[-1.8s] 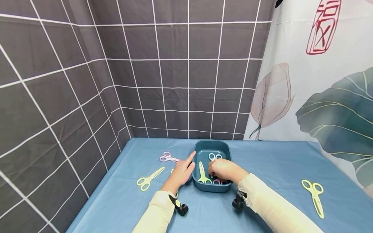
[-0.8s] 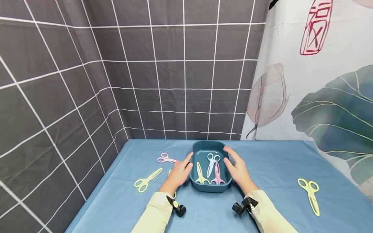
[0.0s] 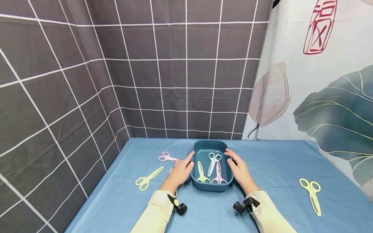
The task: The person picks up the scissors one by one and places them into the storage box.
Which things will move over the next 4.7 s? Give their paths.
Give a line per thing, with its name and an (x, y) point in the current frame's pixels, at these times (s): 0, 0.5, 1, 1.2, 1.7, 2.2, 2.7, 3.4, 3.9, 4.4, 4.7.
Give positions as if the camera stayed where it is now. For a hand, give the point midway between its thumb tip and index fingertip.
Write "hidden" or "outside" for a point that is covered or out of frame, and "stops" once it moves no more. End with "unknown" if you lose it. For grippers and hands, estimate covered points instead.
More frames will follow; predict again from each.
left hand: (196, 157) (196, 158) (196, 158) (196, 158) (196, 158) (196, 158) (196, 158) (196, 158) (196, 158) (187, 158) (179, 162)

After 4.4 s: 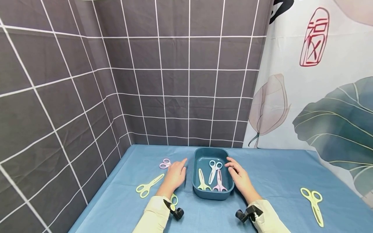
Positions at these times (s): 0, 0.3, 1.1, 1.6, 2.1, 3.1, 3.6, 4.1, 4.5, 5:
pink scissors: (167, 164) (167, 164) (172, 169) (174, 169) (178, 161) (204, 173) (206, 177) stops
left hand: (188, 165) (180, 169) (180, 172) (179, 170) (182, 163) (207, 168) (210, 169) (209, 172) (209, 175) (209, 176)

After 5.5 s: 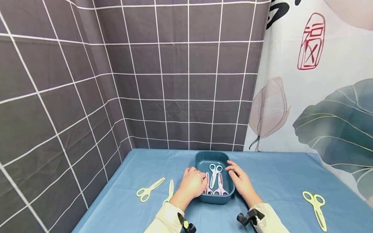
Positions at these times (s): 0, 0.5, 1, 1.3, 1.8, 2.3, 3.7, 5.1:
light green scissors: (171, 192) (171, 192) (171, 192) (171, 192) (171, 191) (171, 192) (190, 156) (216, 168)
left hand: (209, 180) (205, 174) (183, 174) (170, 182) (172, 187) (175, 190) (194, 152) (220, 174)

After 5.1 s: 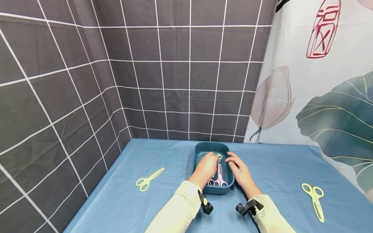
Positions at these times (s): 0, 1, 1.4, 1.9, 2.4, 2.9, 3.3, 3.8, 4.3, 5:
yellow scissors: (149, 179) (149, 179) (150, 179) (151, 179) (151, 178) (166, 168) (187, 155) (208, 160) (219, 171) (219, 176)
left hand: (220, 166) (213, 164) (179, 156) (157, 177) (156, 175) (171, 166) (190, 151) (210, 155) (221, 167) (220, 175)

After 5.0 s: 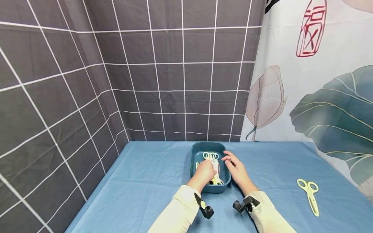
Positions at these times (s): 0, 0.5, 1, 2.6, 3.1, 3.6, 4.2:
yellow scissors: (311, 195) (311, 195) (311, 195) (311, 195) hidden hidden (213, 152)
left hand: (217, 173) (214, 171) (196, 152) (194, 159) stops

